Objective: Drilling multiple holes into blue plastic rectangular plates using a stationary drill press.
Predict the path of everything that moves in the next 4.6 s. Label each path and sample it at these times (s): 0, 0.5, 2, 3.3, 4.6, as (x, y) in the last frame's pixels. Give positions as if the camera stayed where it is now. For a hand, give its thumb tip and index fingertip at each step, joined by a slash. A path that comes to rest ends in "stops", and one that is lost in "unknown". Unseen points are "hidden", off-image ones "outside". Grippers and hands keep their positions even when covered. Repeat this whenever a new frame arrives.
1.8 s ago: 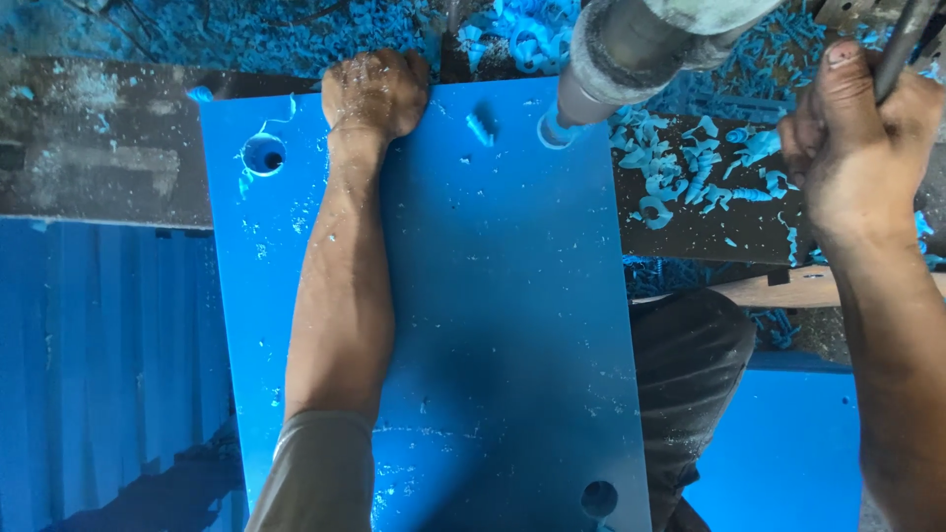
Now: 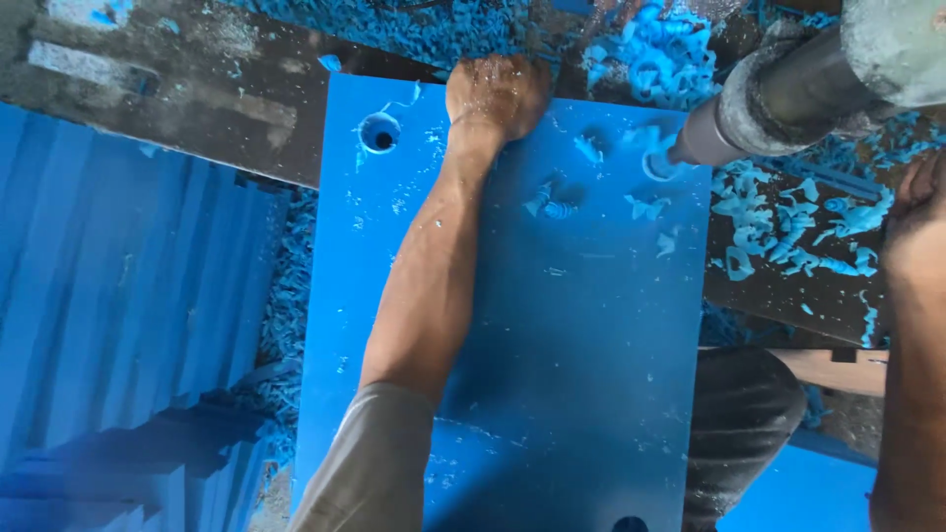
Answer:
right hand: (943, 173)/(932, 207) outside outside/(944, 122) outside outside

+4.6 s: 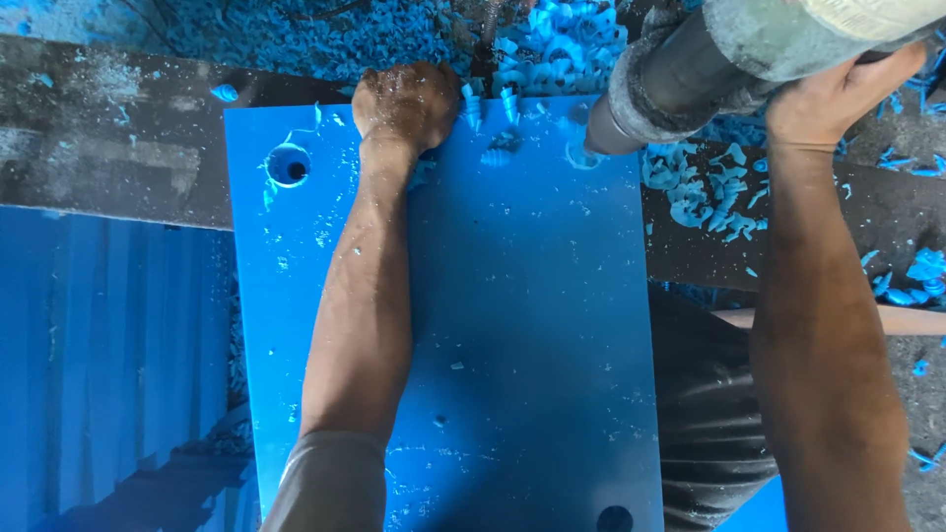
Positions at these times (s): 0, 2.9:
left hand: (447, 76)/(434, 91) (410, 208)/(393, 175)

